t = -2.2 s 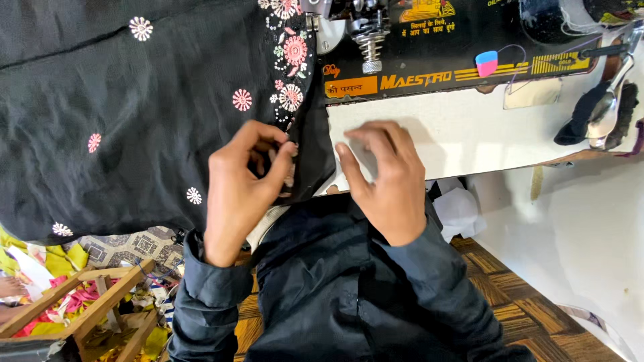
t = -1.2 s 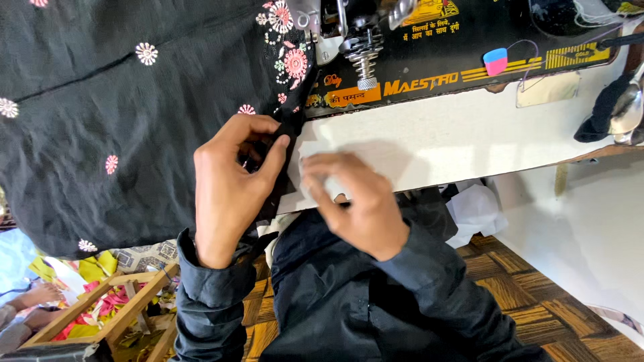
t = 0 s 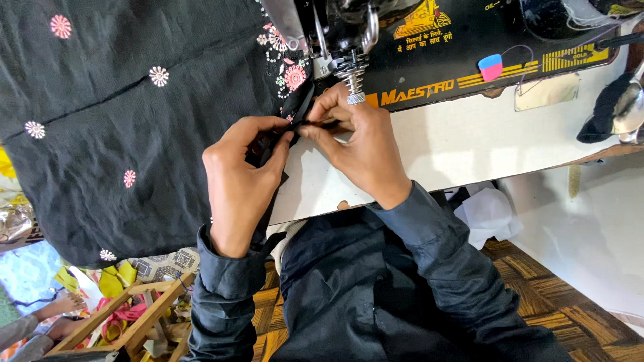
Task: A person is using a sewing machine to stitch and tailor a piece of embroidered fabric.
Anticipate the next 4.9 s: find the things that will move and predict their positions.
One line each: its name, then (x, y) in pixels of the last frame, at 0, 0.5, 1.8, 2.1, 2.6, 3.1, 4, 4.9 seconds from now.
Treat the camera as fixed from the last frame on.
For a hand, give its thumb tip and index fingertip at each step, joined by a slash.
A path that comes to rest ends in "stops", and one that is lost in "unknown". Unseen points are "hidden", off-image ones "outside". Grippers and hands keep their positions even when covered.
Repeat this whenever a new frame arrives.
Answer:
black floral embroidered fabric: (177, 146) (178, 145) (185, 144) (182, 144) (187, 142) (196, 143) (204, 141) (198, 139)
left hand: (284, 136)/(288, 125) (279, 129)/(284, 120) (312, 156)/(321, 137) (317, 162)/(326, 136) (294, 145)/(282, 123) (305, 146)/(307, 143) (305, 142)/(309, 132) (311, 141)/(310, 134)
right hand: (301, 129)/(317, 124) (299, 130)/(315, 115) (343, 155)/(336, 129) (340, 157)/(330, 129) (344, 160)/(329, 136) (331, 149)/(329, 133) (333, 150)/(330, 146) (346, 159)/(329, 134)

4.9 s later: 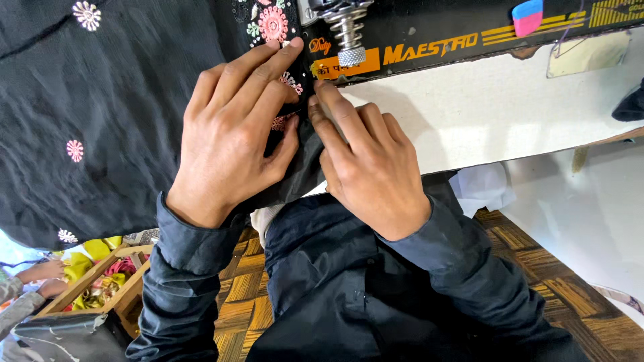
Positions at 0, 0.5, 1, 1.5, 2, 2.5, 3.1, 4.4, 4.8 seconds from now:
black floral embroidered fabric: (135, 106) (134, 106) (139, 103) (146, 102) (149, 101) (148, 100) (145, 102) (129, 102) (124, 102)
left hand: (290, 111)/(289, 101) (293, 114)/(288, 113) (294, 116)/(300, 112) (296, 118)/(308, 109) (298, 115)/(316, 103) (300, 115)/(309, 96) (295, 105)/(302, 104) (269, 63)/(260, 70) (242, 73)/(250, 51)
right hand: (335, 133)/(314, 101) (325, 128)/(316, 110) (342, 133)/(317, 102) (340, 132)/(323, 104) (339, 129)/(318, 102) (337, 126)/(317, 103) (332, 125)/(317, 106) (333, 123)/(327, 128) (322, 121)/(318, 120)

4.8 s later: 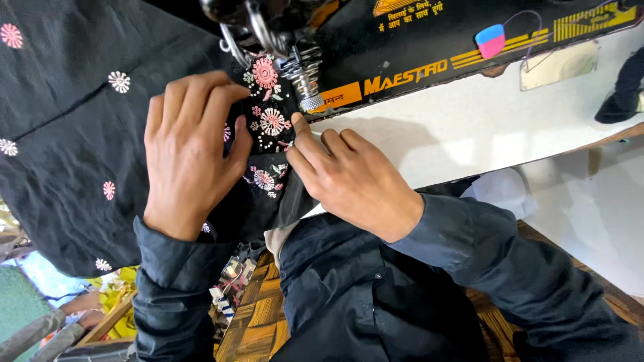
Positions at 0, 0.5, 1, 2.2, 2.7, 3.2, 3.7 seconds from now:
black floral embroidered fabric: (141, 148) (137, 157) (125, 150) (132, 146) (132, 139) (131, 133) (129, 120)
left hand: (236, 115)/(242, 96) (239, 18)/(222, 28) (232, 18)/(224, 3) (228, 2)/(213, 0) outside outside outside
right hand: (308, 148)/(306, 147) (308, 146)/(313, 161) (307, 141)/(309, 160) (310, 138)/(314, 160) (311, 133)/(307, 145) (312, 127)/(306, 141) (316, 115)/(304, 121)

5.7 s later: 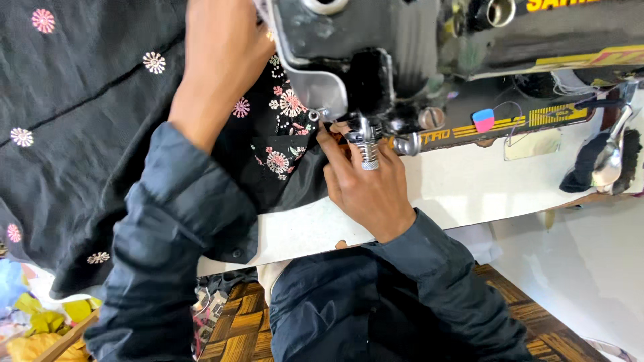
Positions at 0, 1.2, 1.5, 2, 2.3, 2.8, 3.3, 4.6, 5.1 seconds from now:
black floral embroidered fabric: (157, 121) (198, 141) (197, 141) (182, 142) (174, 146) (172, 146) (171, 144) (162, 150) (162, 149)
right hand: (335, 151)/(318, 129) (343, 150)/(346, 163) (343, 150)/(333, 141) (345, 148)/(329, 128) (349, 147)/(328, 125) (350, 149)/(329, 125) (381, 103)/(391, 117) (420, 89)/(413, 81) (319, 168)/(330, 154)

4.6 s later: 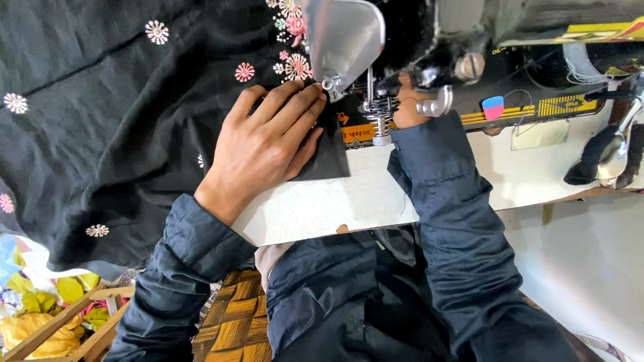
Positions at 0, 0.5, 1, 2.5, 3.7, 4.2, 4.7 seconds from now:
black floral embroidered fabric: (171, 114) (171, 113) (180, 121) (167, 132) (197, 135) (200, 135) (205, 131)
left hand: (324, 124)/(325, 97) (293, 160)/(309, 141) (303, 161)/(315, 158) (295, 134)/(289, 122) (321, 165)/(326, 164) (319, 166)/(326, 166) (317, 164)/(330, 171)
right hand: (428, 79)/(421, 70) (331, 143)/(343, 129) (337, 163)/(336, 156) (341, 183)/(330, 170) (345, 186)/(332, 173) (343, 187)/(331, 178) (346, 189)/(333, 179)

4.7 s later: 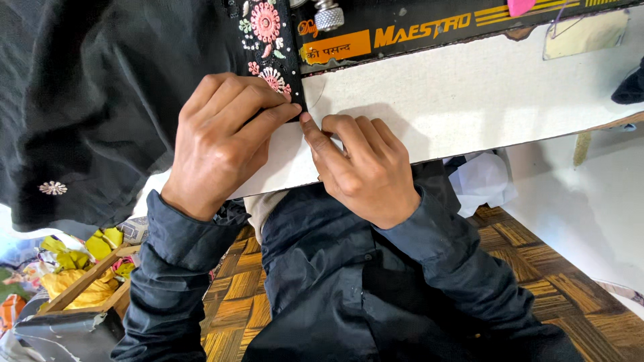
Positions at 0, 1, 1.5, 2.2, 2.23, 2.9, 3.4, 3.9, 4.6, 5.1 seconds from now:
black floral embroidered fabric: (117, 60) (81, 41) (101, 29) (88, 27) (89, 26) (91, 31) (91, 32) (85, 38) (74, 36) (73, 38)
left hand: (276, 99)/(294, 108) (279, 70)/(277, 65) (288, 61)/(292, 34) (303, 64)/(277, 20) (302, 63)/(275, 17) (302, 66)/(269, 8) (303, 65)/(281, 3) (303, 67)/outside (298, 63)/(279, 6) (298, 63)/outside
right hand: (320, 132)/(303, 119) (322, 120)/(297, 95) (319, 123)/(302, 95) (330, 38)/(343, 23) (329, 34)/(335, 17) (312, 38)/outside (312, 41)/outside (330, 25)/outside (293, 50)/(282, 15) (296, 47)/(288, 37)

